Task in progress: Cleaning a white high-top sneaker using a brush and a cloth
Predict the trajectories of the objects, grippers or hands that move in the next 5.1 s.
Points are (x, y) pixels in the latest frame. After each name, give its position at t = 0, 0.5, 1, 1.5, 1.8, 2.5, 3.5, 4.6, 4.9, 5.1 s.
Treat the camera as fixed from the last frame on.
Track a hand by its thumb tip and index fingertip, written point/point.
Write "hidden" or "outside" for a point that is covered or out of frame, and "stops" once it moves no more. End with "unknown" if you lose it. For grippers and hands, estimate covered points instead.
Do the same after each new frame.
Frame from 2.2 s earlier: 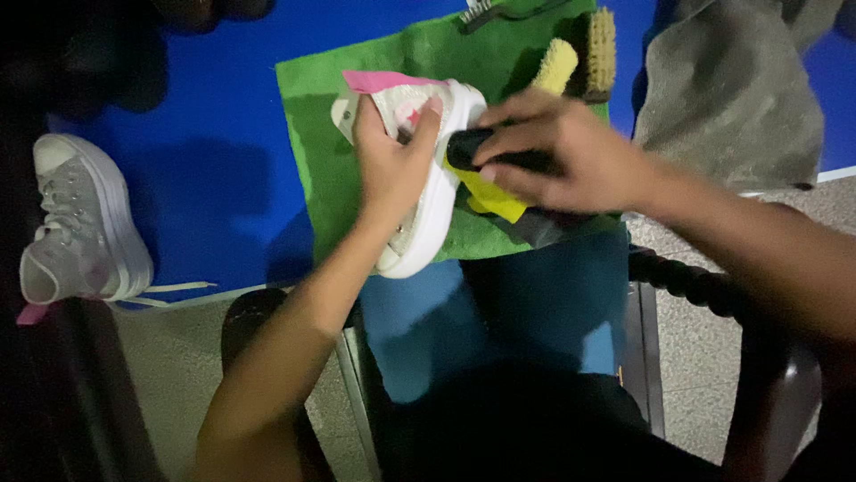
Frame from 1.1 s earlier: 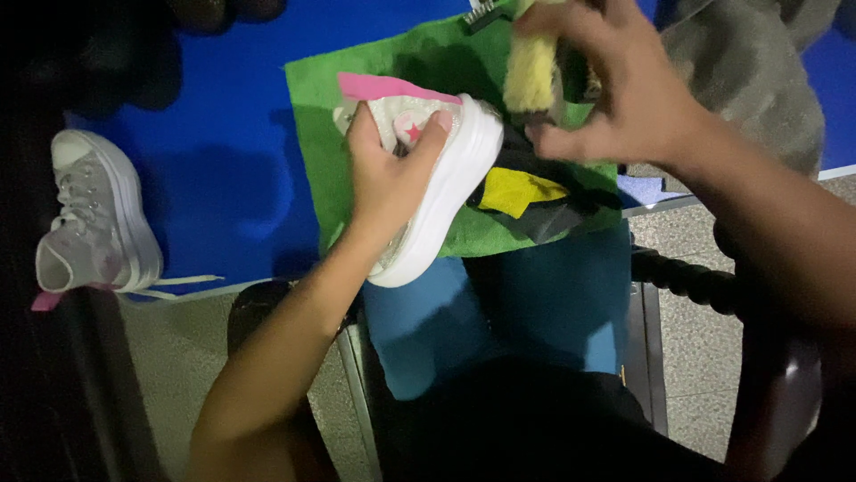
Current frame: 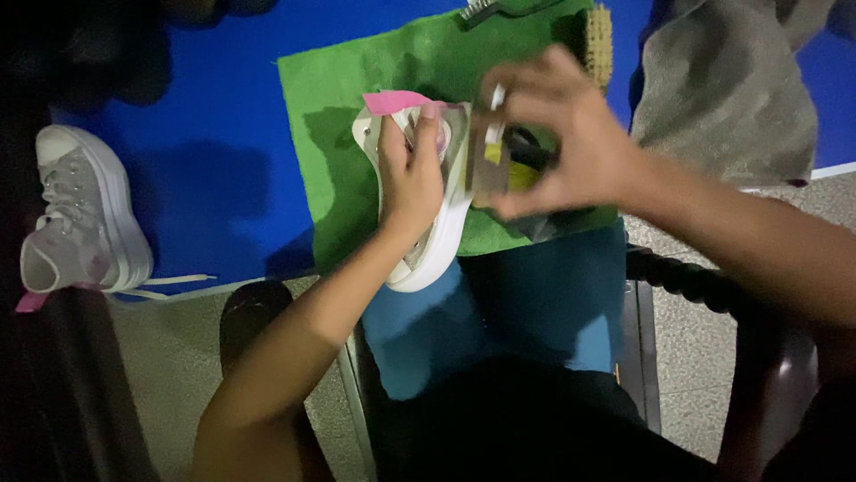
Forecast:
white high-top sneaker with pink heel strap: (425, 185) (430, 181) (442, 185) (445, 185) (447, 186) (443, 178) (434, 180) (444, 185) (444, 184) (436, 181)
wooden block brush with yellow bristles: (488, 150) (500, 102) (510, 80) (514, 84) (510, 101) (517, 92) (514, 106) (528, 142) (532, 111) (526, 147)
left hand: (428, 113)/(425, 120) (414, 110)/(423, 106) (433, 129)/(434, 122) (450, 156)/(448, 113) (446, 159)/(449, 117) (448, 169)/(448, 110) (442, 191)/(418, 122) (460, 152)/(452, 159) (457, 156)/(442, 167) (450, 154)/(431, 165)
right hand: (483, 202)/(481, 120) (495, 190)/(499, 108) (500, 151)/(507, 79) (513, 152)/(514, 75) (515, 159)/(512, 82) (518, 145)/(521, 71) (503, 136)/(522, 76) (529, 203)/(522, 95) (527, 194)/(527, 91) (531, 217)/(525, 103)

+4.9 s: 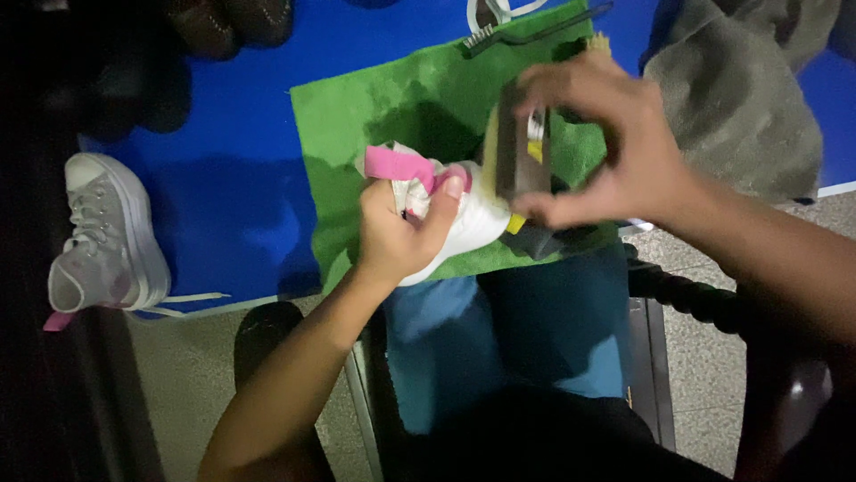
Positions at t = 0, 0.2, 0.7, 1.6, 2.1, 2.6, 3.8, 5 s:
white high-top sneaker with pink heel strap: (441, 212) (434, 209) (427, 203) (424, 182) (421, 215) (427, 207) (434, 190) (431, 188)
wooden block brush with yellow bristles: (519, 147) (514, 182) (517, 170) (523, 111) (516, 165) (517, 165) (516, 139) (501, 138)
left hand: (454, 185)/(439, 195) (447, 184)/(429, 194) (435, 186)/(419, 206) (388, 171)/(396, 181) (427, 173)/(396, 189) (435, 168)/(402, 203) (440, 143)/(408, 183) (436, 137)/(409, 172)
right hand: (519, 223)/(515, 127) (522, 247)/(514, 139) (519, 242)/(520, 135) (545, 135)/(543, 64) (517, 249)/(523, 127) (527, 291)/(520, 158) (517, 243)/(523, 130) (506, 241)/(506, 130)

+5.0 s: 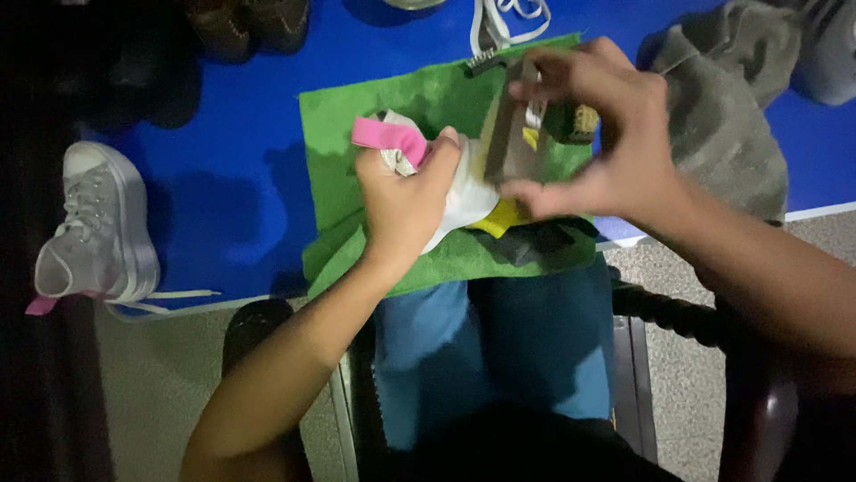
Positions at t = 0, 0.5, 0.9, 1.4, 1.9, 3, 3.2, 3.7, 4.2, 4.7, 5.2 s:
white high-top sneaker with pink heel strap: (439, 181) (437, 176) (427, 175) (424, 177) (421, 169) (426, 182) (425, 179) (426, 178) (429, 172) (432, 168) (435, 179)
wooden block brush with yellow bristles: (514, 129) (524, 121) (508, 180) (498, 175) (506, 171) (513, 167) (518, 123) (510, 125) (511, 121) stops
left hand: (446, 133)/(419, 164) (445, 132)/(416, 166) (445, 135)/(412, 165) (438, 130)/(404, 149) (434, 126)/(403, 151) (441, 144)/(403, 158) (433, 142)/(389, 149) (432, 136)/(401, 163) (436, 132)/(399, 147) (438, 129)/(405, 151) (446, 150)/(424, 157)
right hand: (514, 224)/(517, 123) (519, 223)/(524, 122) (513, 230)/(520, 139) (501, 231)/(519, 145) (504, 233)/(516, 134) (514, 252)/(514, 136) (509, 229)/(522, 123) (497, 225)/(506, 116) (505, 237)/(509, 125) (514, 231)/(529, 130) (493, 210)/(525, 117)

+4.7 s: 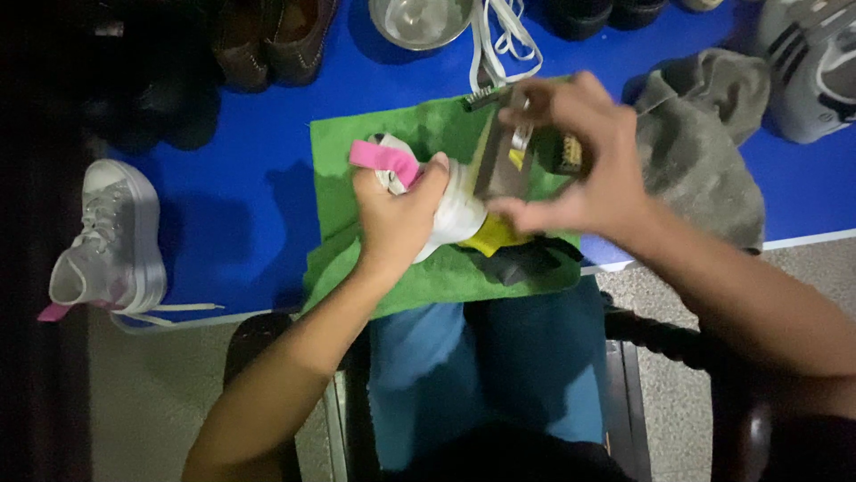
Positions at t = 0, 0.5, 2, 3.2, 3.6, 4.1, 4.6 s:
white high-top sneaker with pink heel strap: (431, 195) (433, 205) (422, 201) stops
wooden block brush with yellow bristles: (502, 150) (503, 151) (485, 192) (492, 204) (495, 151) (495, 151) (528, 113)
left hand: (437, 161)/(406, 179) (444, 179)/(423, 185) (440, 161)/(413, 185) (421, 163)/(391, 178) (422, 157)/(396, 176) (430, 161)/(405, 178) (417, 165)/(390, 181)
right hand: (503, 250)/(516, 163) (484, 232)/(512, 152) (480, 251)/(476, 155) (495, 264)/(489, 163) (486, 236)/(493, 139) (497, 252)/(486, 151) (507, 155)/(534, 91)

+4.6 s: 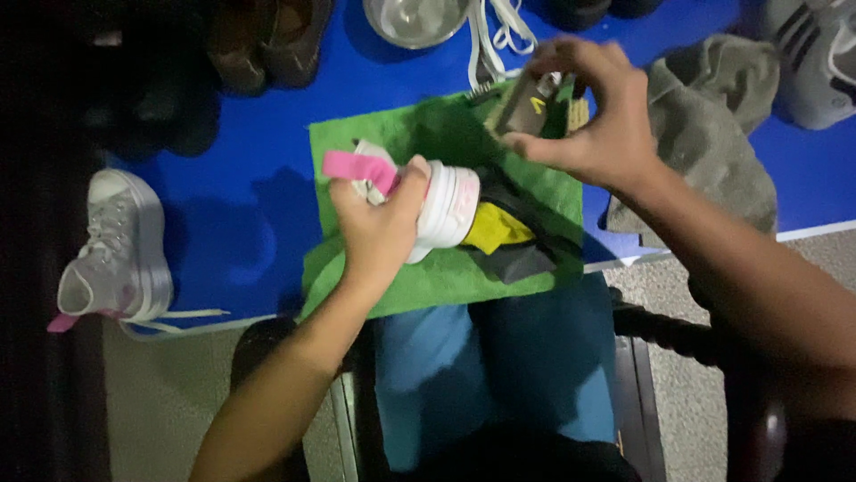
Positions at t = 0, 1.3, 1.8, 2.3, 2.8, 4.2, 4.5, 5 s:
white high-top sneaker with pink heel strap: (417, 198) (391, 191) (400, 194) (412, 208) (422, 213) (438, 220) (429, 229) (415, 241)
wooden block brush with yellow bristles: (524, 104) (514, 138) stops
yellow and grey microfiber cloth: (515, 233) (540, 241) (515, 221) (549, 187) (495, 220) (545, 227) (505, 198) (482, 204)
left hand: (412, 163)/(386, 180) (394, 168)/(376, 168) (413, 175)/(395, 175) (434, 191)/(409, 188) (450, 200)/(436, 206) (448, 207)/(429, 184) (437, 212)/(415, 182) (414, 189)/(400, 188)
right hand: (504, 149)/(530, 82) (581, 212)/(554, 222) (564, 229)/(538, 220) (624, 137)/(616, 112) (521, 254)/(505, 251) (598, 226)/(595, 217) (517, 269)/(503, 272) (464, 286)/(467, 294)

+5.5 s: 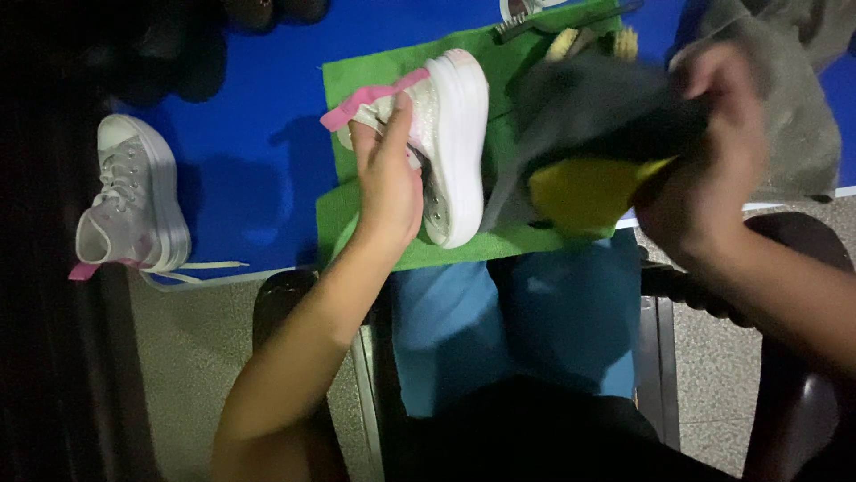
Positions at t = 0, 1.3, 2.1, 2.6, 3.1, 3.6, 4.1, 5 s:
white high-top sneaker with pink heel strap: (435, 145) (445, 147) (441, 143) (422, 139) (430, 121) (418, 123) (470, 159) (470, 170)
yellow and grey microfiber cloth: (588, 145) (525, 127) (506, 215) (533, 182) (530, 168) (606, 96) (621, 105) (581, 127)
left hand: (401, 101)/(393, 92) (421, 94)/(408, 74) (412, 78)/(415, 76) (397, 67)/(395, 59) (405, 54)/(397, 38) (381, 71)/(375, 60) (443, 117)/(438, 97) (443, 123)/(439, 106)
right hand: (696, 107)/(691, 107) (525, 183)/(503, 179) (500, 251)/(482, 261) (570, 178)/(532, 136) (526, 135)/(503, 116) (805, 52)/(804, 42) (674, 50)/(692, 36) (597, 82)/(606, 78)

